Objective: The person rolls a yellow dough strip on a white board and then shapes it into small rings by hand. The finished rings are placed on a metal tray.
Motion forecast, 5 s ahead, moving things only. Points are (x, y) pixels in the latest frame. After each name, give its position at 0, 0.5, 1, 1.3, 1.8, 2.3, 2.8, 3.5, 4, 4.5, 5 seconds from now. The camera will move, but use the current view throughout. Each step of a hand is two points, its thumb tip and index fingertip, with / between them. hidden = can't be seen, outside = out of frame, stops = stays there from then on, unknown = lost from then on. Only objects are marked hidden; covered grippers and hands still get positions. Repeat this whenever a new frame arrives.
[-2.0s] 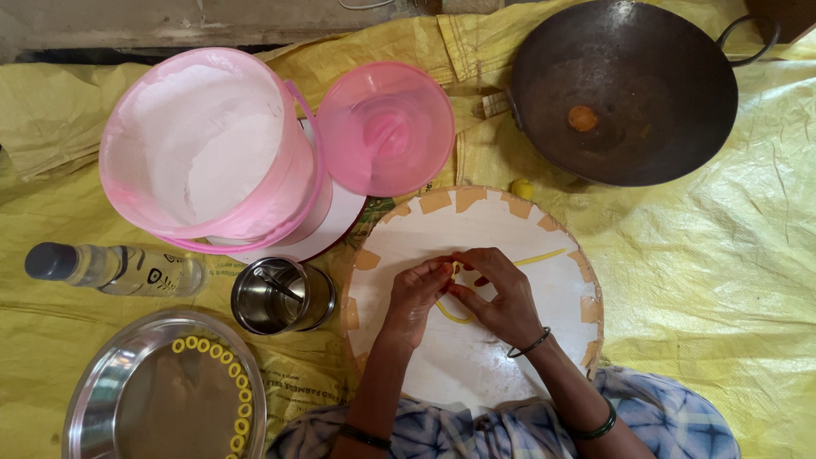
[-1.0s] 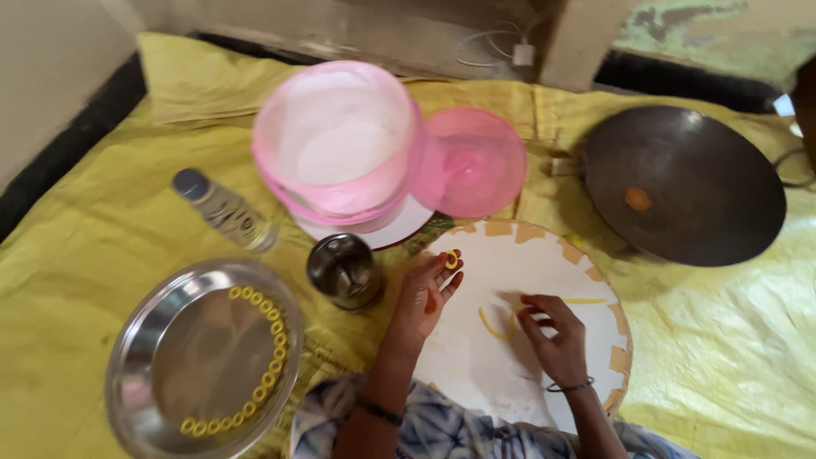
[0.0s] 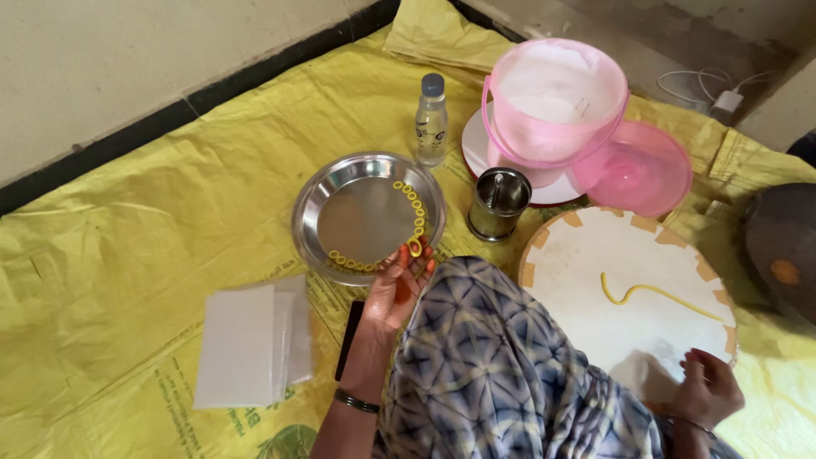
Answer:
small yellow dough ring: (414, 247) (397, 244) (375, 221) (372, 196) (368, 163) (376, 171) (381, 172) (393, 170) (402, 169) stops
left hand: (401, 250)/(411, 247) (381, 246)/(395, 245) (378, 221)/(380, 224) (374, 195)/(372, 197) (366, 180)/(362, 171) (371, 182)/(369, 171) (374, 181)/(377, 173) (390, 142)/(386, 128) (606, 243)/(618, 234) (604, 255)/(617, 252) (612, 272)/(613, 274)
right hand: (694, 357)/(694, 351) (646, 351)/(647, 349) (590, 297)/(592, 290) (595, 298)/(593, 290) (610, 304)/(608, 302) (604, 304)/(603, 301) (599, 310)/(595, 309) (636, 308)/(636, 301) (641, 286)/(641, 273) (608, 298)/(612, 290) (642, 276)/(646, 270)

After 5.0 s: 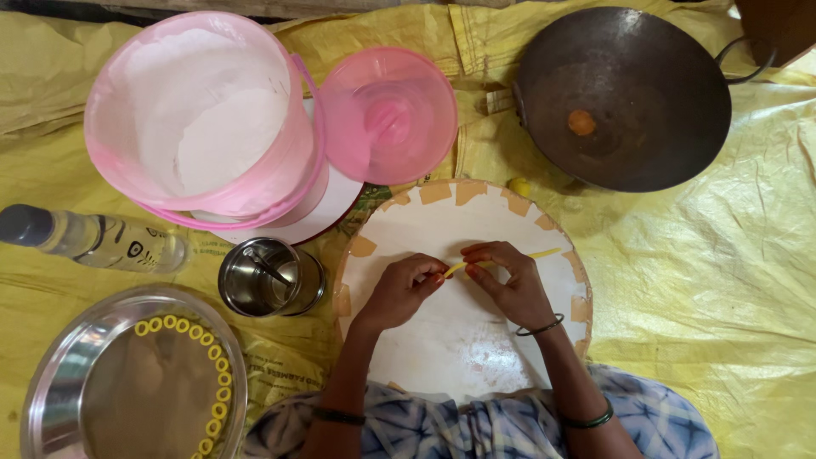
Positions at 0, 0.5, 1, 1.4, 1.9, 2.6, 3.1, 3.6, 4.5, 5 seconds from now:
small yellow dough ring: hidden hidden (453, 251) (452, 249) (458, 252) (457, 256) (431, 241) (425, 236) (463, 263) (461, 256)
long yellow dough strip: (487, 261) (499, 257) (512, 258) (510, 256) (509, 255) (512, 255) (499, 256) (498, 254) (514, 253) (514, 253)
left hand: (442, 278)/(445, 274) (447, 265)/(452, 262) (446, 262)/(453, 253) (447, 257)/(454, 245) (454, 260)/(460, 248) (450, 265)/(450, 254) (433, 259)/(436, 238) (426, 246)/(429, 236) (455, 272)/(459, 268) (457, 263)/(453, 251)

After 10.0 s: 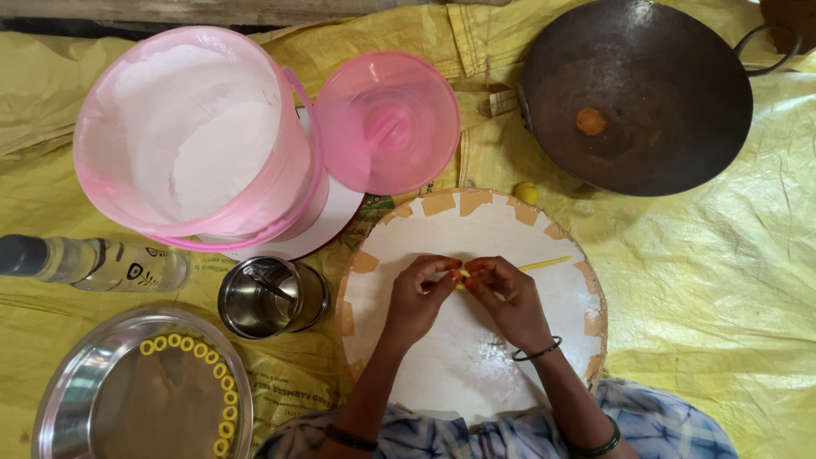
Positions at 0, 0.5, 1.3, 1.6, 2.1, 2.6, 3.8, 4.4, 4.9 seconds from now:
small yellow dough ring: (463, 275) (456, 272) (401, 264) (388, 316) outside (178, 392) (134, 345) (141, 342) (141, 342)
left hand: (455, 277)/(456, 269) (446, 273)/(451, 266) (385, 268)/(392, 262) (375, 325)/(386, 307) outside/(153, 441) (185, 383)/(182, 387) (144, 347)/(120, 349) (170, 393)/(157, 387) (201, 435)/(189, 422)
right hand: (470, 283)/(468, 268) (463, 292)/(468, 261) (502, 292)/(501, 274) (530, 286)/(528, 272) (518, 312)/(515, 297) (421, 341)/(416, 328) (440, 327)/(431, 314) (471, 335)/(463, 321) (604, 400)/(576, 380)

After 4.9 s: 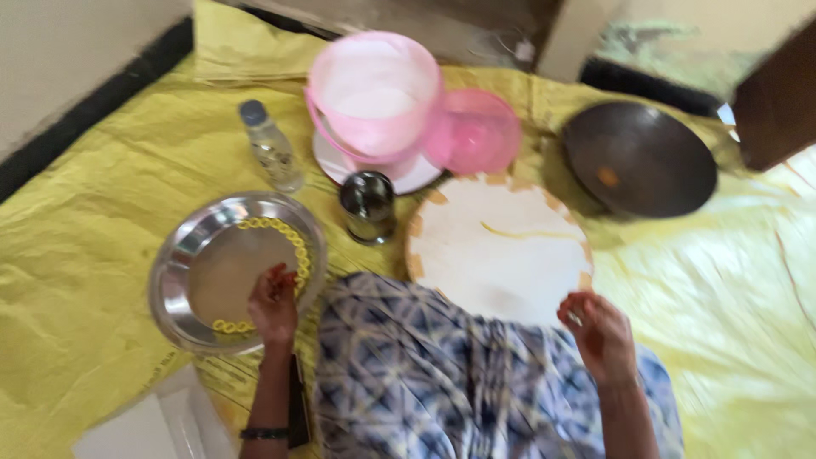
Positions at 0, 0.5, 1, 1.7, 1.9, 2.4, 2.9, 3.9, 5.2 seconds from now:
long yellow dough strip: (529, 233) (529, 233) (529, 233) (529, 233) (513, 246) (511, 245) (523, 238) (525, 236) (532, 238)
left hand: (288, 278)/(283, 266) (359, 244)/(359, 228) (522, 257)/(514, 223) (480, 236)/(492, 218) (487, 237)/(495, 223) (487, 235)/(487, 235) (498, 232)/(498, 228) (494, 228)/(499, 231) (507, 230)/(515, 221)
right hand: (593, 306)/(576, 296) (626, 303)/(613, 290) (611, 311)/(595, 296) (544, 260)/(540, 253) (520, 241)/(520, 229) (512, 240)/(513, 234) (519, 233)/(521, 226) (521, 226)/(518, 222) (513, 243)/(503, 241)

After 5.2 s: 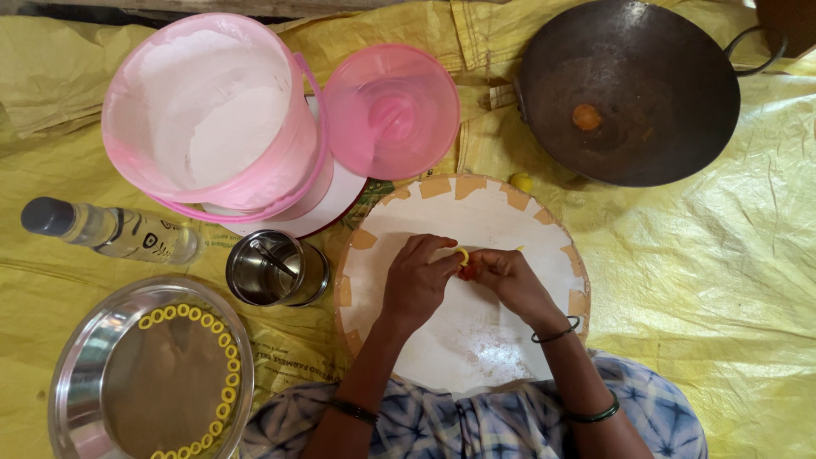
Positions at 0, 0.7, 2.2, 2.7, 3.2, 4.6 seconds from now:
small yellow dough ring: (462, 258) (460, 259) (441, 243) stops
long yellow dough strip: (495, 259) (493, 264) (476, 279) stops
left hand: (455, 269)/(462, 255) (455, 269)/(453, 264) (437, 261)/(442, 239) (427, 250)/(435, 246) (425, 252)/(436, 243) (438, 255)/(441, 240)
right hand: (472, 271)/(459, 268) (469, 273)/(464, 266) (475, 264)/(470, 252) stops

